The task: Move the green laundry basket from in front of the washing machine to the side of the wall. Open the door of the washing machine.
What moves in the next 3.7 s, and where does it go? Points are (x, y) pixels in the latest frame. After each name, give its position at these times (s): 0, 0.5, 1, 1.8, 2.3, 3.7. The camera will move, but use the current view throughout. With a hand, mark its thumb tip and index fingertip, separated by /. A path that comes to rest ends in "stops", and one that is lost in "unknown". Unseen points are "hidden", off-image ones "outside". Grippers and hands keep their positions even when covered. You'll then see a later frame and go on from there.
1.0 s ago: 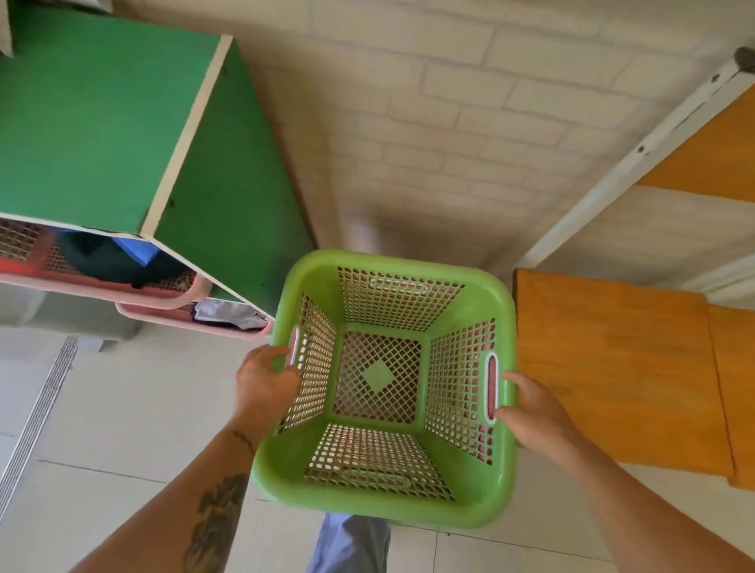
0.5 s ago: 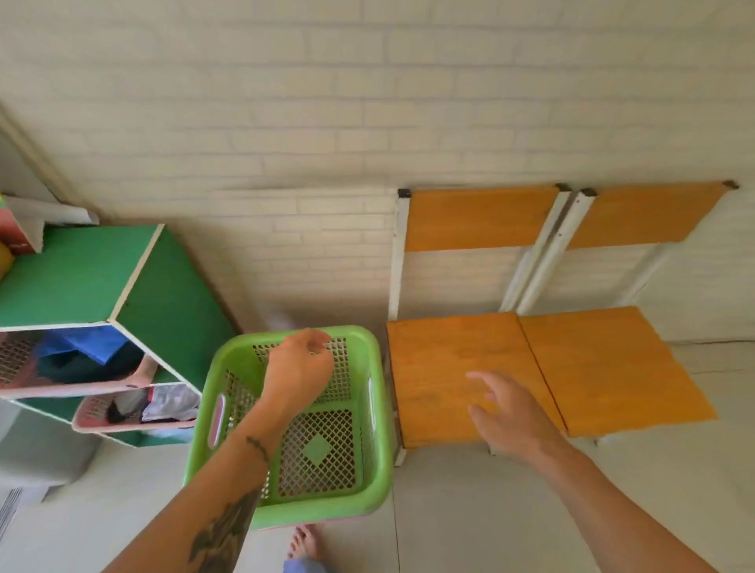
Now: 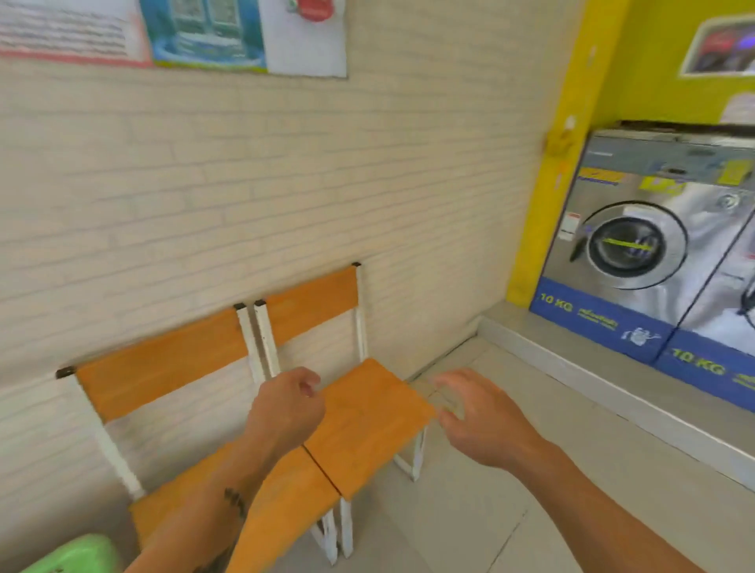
left hand: (322, 381)/(335, 372) (525, 287)/(534, 283) (666, 275)/(684, 265) outside outside outside
right hand: (448, 402)/(438, 373) (651, 308)/(650, 290) outside outside outside outside

